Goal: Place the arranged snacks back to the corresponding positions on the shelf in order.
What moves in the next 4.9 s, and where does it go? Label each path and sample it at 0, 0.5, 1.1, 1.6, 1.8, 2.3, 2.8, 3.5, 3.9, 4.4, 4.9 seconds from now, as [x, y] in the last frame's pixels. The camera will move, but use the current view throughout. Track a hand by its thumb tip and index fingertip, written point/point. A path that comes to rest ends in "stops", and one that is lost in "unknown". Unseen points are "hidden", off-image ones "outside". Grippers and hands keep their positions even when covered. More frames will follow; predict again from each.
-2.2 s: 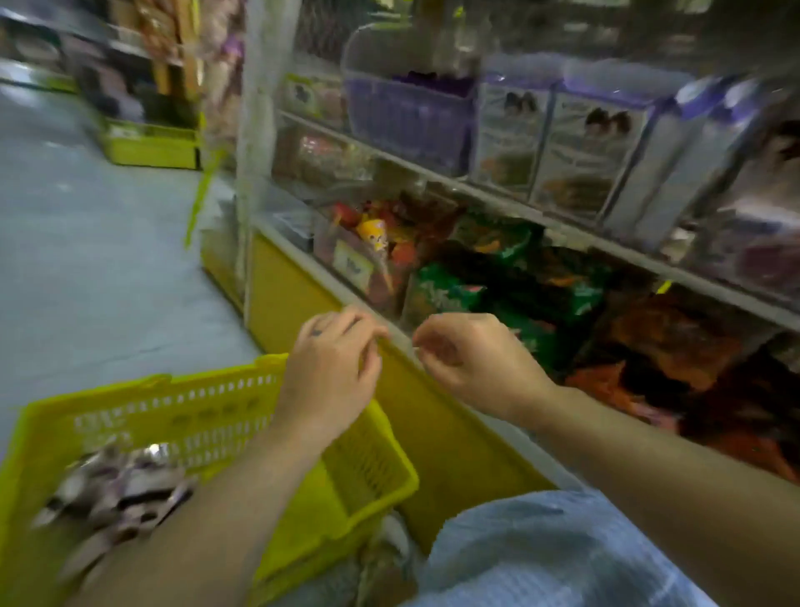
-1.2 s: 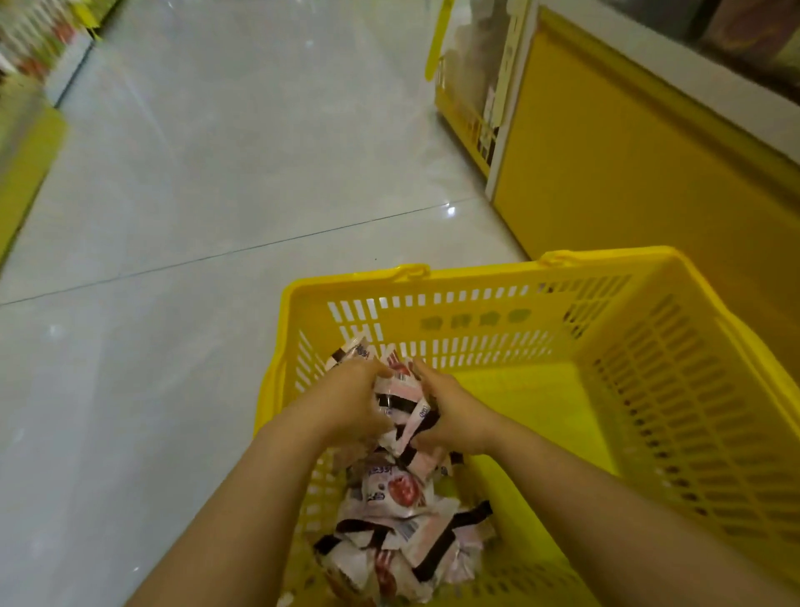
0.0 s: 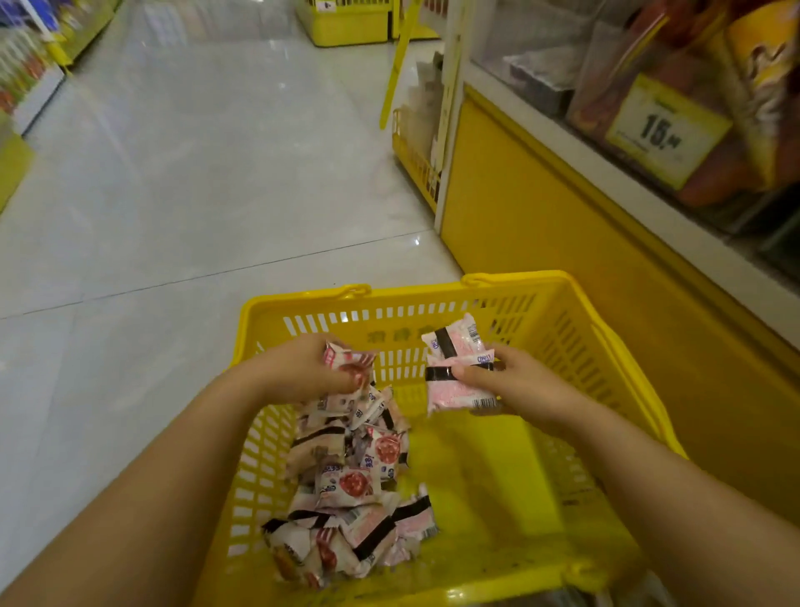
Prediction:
bunch of pink-and-white cookie packets: [458, 367] [750, 178] [797, 159] outside outside [666, 218] outside outside outside [718, 219] hidden
bunch of pink-and-white cookie packets: [348, 368] [579, 235] [647, 232] [607, 205] [607, 221] [559, 211] [548, 163] [559, 133] [553, 143] [605, 185] outside
left hand: [357, 381]/[358, 367] [611, 212]/[619, 220] [752, 128]/[658, 180] [646, 165]/[606, 161] [638, 188]/[607, 191] [688, 230]/[613, 185] [621, 177]/[571, 128] [651, 141]/[588, 79] [623, 151]/[565, 78] [707, 185]/[642, 125] unknown
right hand: [451, 370]/[451, 355] [769, 124]/[687, 171] outside/[725, 119] outside/[777, 160] outside [731, 189]/[710, 154] outside outside outside outside/[694, 163] unknown

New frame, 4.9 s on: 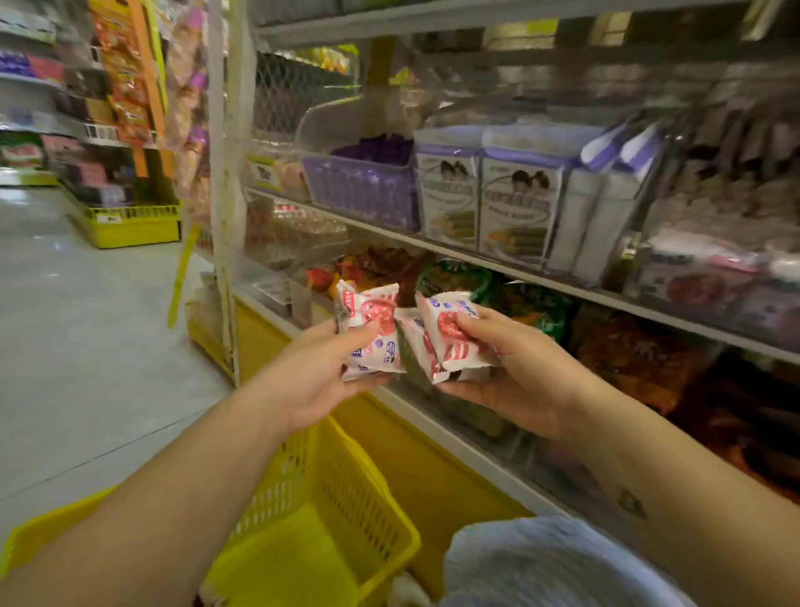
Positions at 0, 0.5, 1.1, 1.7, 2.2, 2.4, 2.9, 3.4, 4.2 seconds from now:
bunch of pink-and-white cookie packets: [450, 334] outside outside outside outside stops
bunch of pink-and-white cookie packets: [369, 328] [678, 171] [776, 48] outside outside outside outside outside outside
left hand: [384, 328]/[391, 320] [647, 176]/[647, 164] [751, 72]/[730, 55] [791, 106]/outside outside [774, 130]/[785, 93] [729, 156]/[744, 137] [717, 178]/[732, 162] [405, 332]/[418, 320]
right hand: [449, 318]/[430, 308] outside [793, 154]/[797, 133] outside outside outside outside outside [458, 343]/[451, 332]

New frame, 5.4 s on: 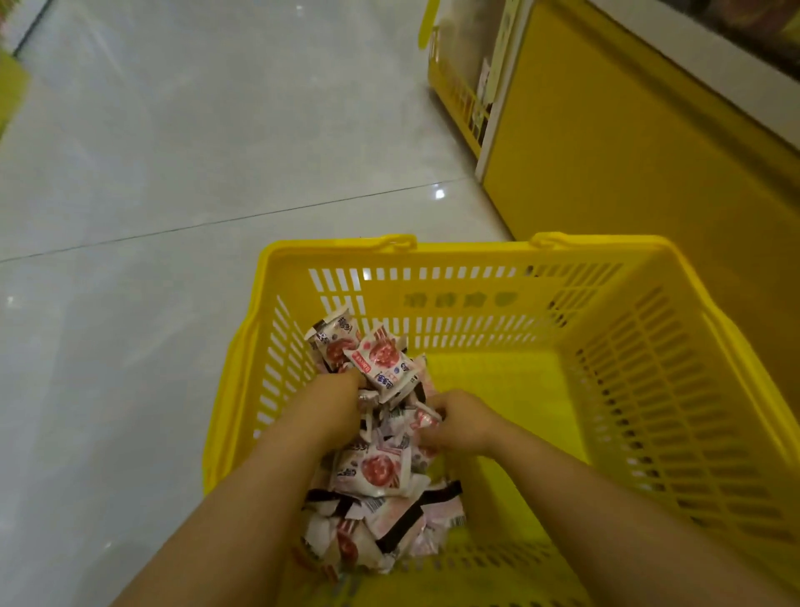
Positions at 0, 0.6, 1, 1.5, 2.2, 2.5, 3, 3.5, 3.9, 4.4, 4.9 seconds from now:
bunch of pink-and-white cookie packets: hidden [396, 344] [365, 290] [297, 239] [300, 241] [303, 241] [308, 242] [306, 241] [310, 243] [307, 242] [338, 249]
bunch of pink-and-white cookie packets: [372, 469] [372, 469] [372, 469] [389, 461] [421, 371] [475, 419] [473, 424] [358, 355] [333, 369] [422, 341] [488, 400]
left hand: [355, 400]/[364, 380] [395, 359]/[389, 316] [382, 290]/[364, 246] [308, 247]/[262, 193] [314, 250]/[271, 196] [320, 250]/[276, 197] [328, 253]/[283, 197] [322, 251]/[276, 197] [327, 255]/[281, 201] [325, 252]/[278, 196] [357, 265]/[319, 205]
right hand: [412, 438]/[422, 432] [442, 342]/[428, 330] [377, 288]/[384, 273] [397, 486]/[395, 452] [416, 392]/[418, 350] [475, 431]/[490, 417] [480, 450]/[474, 384] [344, 390]/[349, 353] [318, 400]/[329, 350] [406, 379]/[410, 330] [479, 428]/[476, 370]

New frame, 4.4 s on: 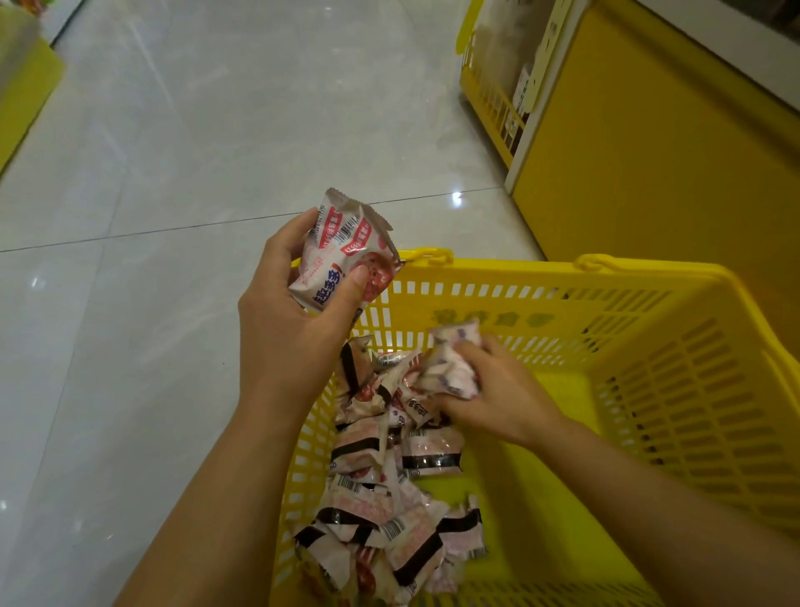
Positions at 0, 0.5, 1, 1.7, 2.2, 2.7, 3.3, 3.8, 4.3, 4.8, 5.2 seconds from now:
bunch of pink-and-white cookie packets: [345, 254] [378, 263] [465, 239] hidden hidden hidden hidden hidden hidden hidden hidden
bunch of pink-and-white cookie packets: [451, 360] [513, 424] [588, 393] hidden hidden hidden hidden hidden hidden hidden hidden
left hand: [364, 266]/[318, 204] [396, 281]/[360, 214] [484, 250]/[443, 182] unknown
right hand: [432, 399]/[437, 346] [502, 453]/[501, 390] [561, 400]/[574, 333] unknown

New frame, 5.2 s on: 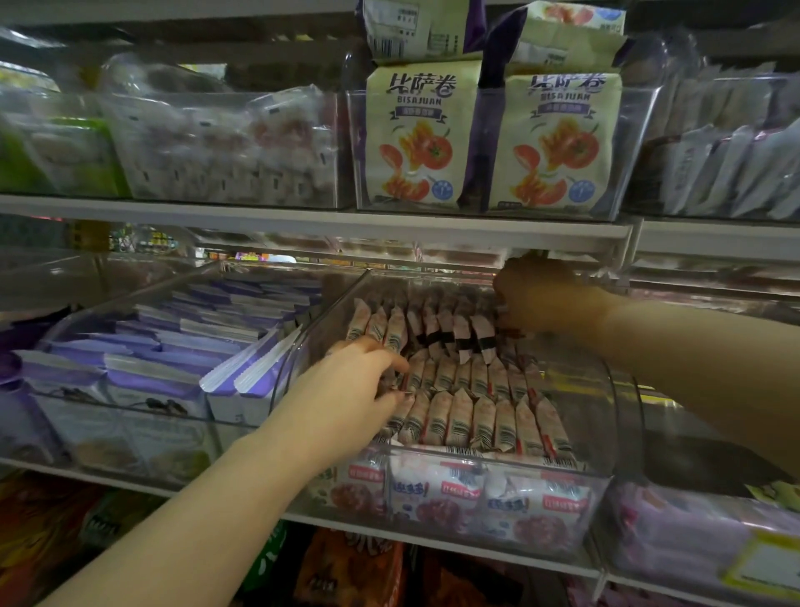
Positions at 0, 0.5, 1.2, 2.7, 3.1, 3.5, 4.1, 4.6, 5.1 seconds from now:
bunch of pink-and-white cookie packets: [506, 319] [512, 337] [507, 335] hidden hidden hidden hidden hidden hidden
left hand: [406, 381]/[414, 349] [409, 383]/[410, 366] [402, 393]/[402, 349] unknown
right hand: [496, 318]/[506, 296] [502, 355]/[495, 324] [493, 336]/[480, 318] outside unknown

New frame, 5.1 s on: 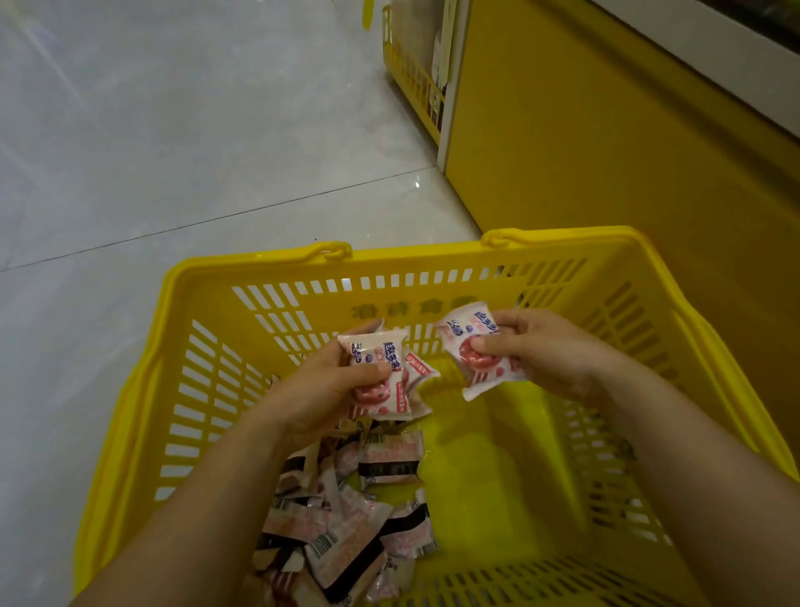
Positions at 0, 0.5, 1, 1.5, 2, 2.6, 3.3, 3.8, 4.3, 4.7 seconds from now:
bunch of pink-and-white cookie packets: [479, 349] [430, 351] [432, 335] [465, 353] [483, 405] [483, 409] [479, 384] [516, 356] hidden hidden
bunch of pink-and-white cookie packets: [384, 374] [369, 346] [384, 345] hidden hidden hidden hidden hidden hidden hidden
bunch of pink-and-white cookie packets: hidden hidden hidden [352, 407] [356, 404] [347, 402] [401, 389] [399, 352] hidden hidden
left hand: [392, 372]/[386, 321] [374, 331]/[376, 319] [392, 329]/[386, 313] [348, 359]/[355, 348] [366, 413]/[340, 389] [339, 398]/[340, 375] [405, 402]/[399, 356] [417, 359]/[389, 342] unknown
right hand: [468, 351]/[459, 336] [421, 340]/[421, 329] [423, 325]/[409, 326] [451, 350]/[475, 329] [471, 425]/[495, 355] [473, 432]/[482, 353] [469, 402]/[490, 336] [499, 383]/[523, 318] unknown

